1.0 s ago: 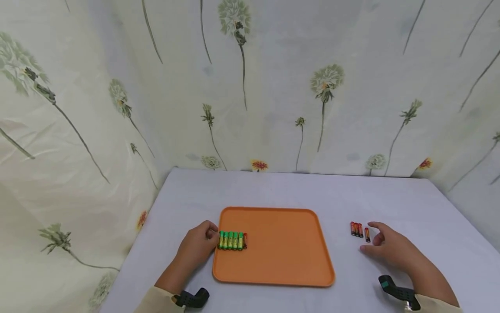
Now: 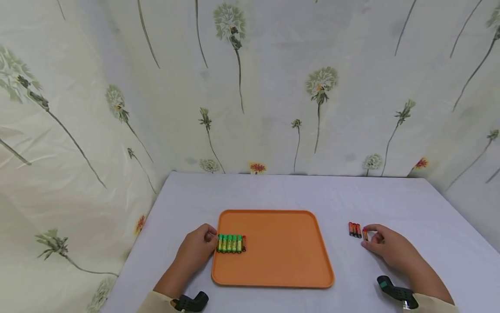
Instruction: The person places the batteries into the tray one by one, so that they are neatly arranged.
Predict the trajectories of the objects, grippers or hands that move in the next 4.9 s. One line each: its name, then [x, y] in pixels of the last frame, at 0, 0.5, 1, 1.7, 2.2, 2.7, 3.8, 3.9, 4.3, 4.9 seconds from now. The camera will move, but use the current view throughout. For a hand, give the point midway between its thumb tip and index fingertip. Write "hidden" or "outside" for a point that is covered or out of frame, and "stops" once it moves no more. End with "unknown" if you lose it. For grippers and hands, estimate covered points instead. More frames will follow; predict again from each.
red battery: [366, 235] [367, 235] [367, 234] [359, 230] [346, 226] [326, 218] [276, 223] [272, 225] [259, 232] [250, 238]
right hand: [367, 232] [368, 233] [369, 231] [361, 228] [348, 225] [330, 217] [281, 223] [277, 225] [265, 232] [257, 238]

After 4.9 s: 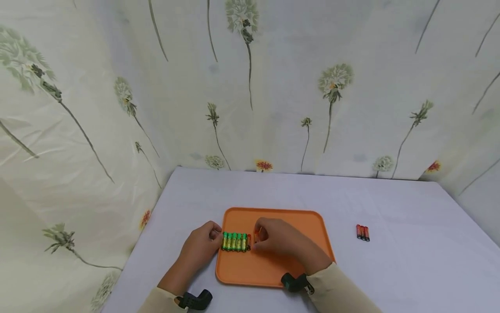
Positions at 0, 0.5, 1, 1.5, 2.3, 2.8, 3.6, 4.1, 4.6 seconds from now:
right hand: [263, 238] [262, 241] [259, 240] [259, 241] [266, 237] [283, 234] [335, 224] [369, 226] [373, 231]

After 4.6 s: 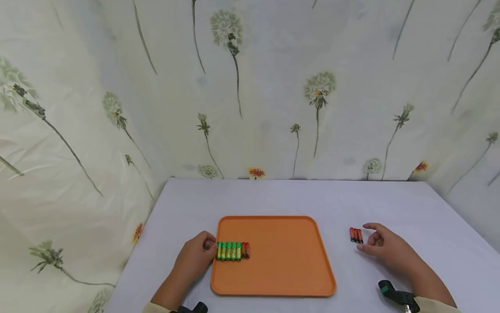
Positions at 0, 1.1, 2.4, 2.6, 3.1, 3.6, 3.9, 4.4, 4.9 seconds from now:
red battery: [360, 236] [361, 238] [352, 232] [348, 231] [325, 228] [309, 226] [297, 228] [275, 229] [258, 238]
right hand: [365, 232] [363, 237] [354, 231] [350, 230] [329, 228] [313, 225] [301, 226] [280, 229] [265, 239]

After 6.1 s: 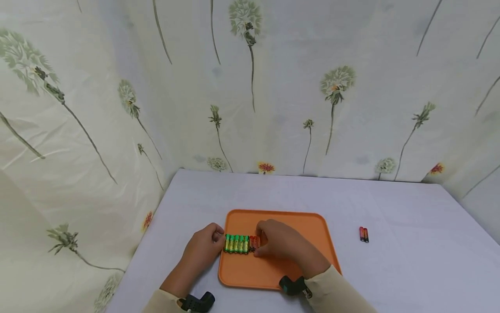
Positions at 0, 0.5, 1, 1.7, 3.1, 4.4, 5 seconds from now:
right hand: [265, 243] [263, 244] [263, 244] [271, 240] [347, 229] [369, 234] [371, 235]

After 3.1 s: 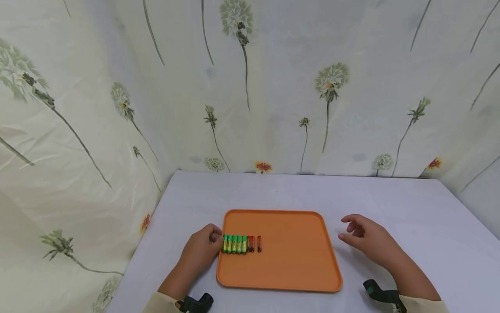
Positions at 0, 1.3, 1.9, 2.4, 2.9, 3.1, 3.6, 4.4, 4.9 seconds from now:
red battery: [363, 232] [363, 232] [362, 232] [365, 233] [367, 233] [368, 233] [356, 228] [311, 214] [284, 218]
right hand: [345, 227] [367, 231] [368, 232] [364, 231] [366, 232] [367, 232] [355, 227] [314, 214] [287, 219]

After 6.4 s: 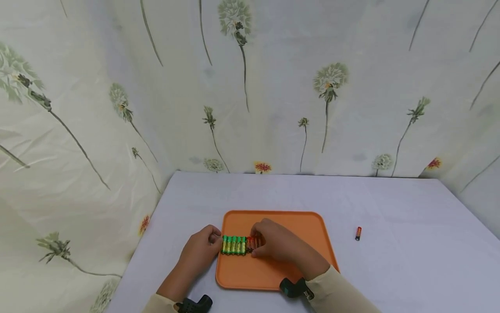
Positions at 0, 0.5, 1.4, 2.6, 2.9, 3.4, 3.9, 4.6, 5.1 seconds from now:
red battery: [358, 233] [358, 233] [358, 233] hidden hidden [360, 232] [361, 231] [357, 229] [344, 226]
right hand: [261, 243] [261, 242] [270, 238] [334, 226] [347, 226] [359, 228] [363, 230] [359, 228] [346, 225]

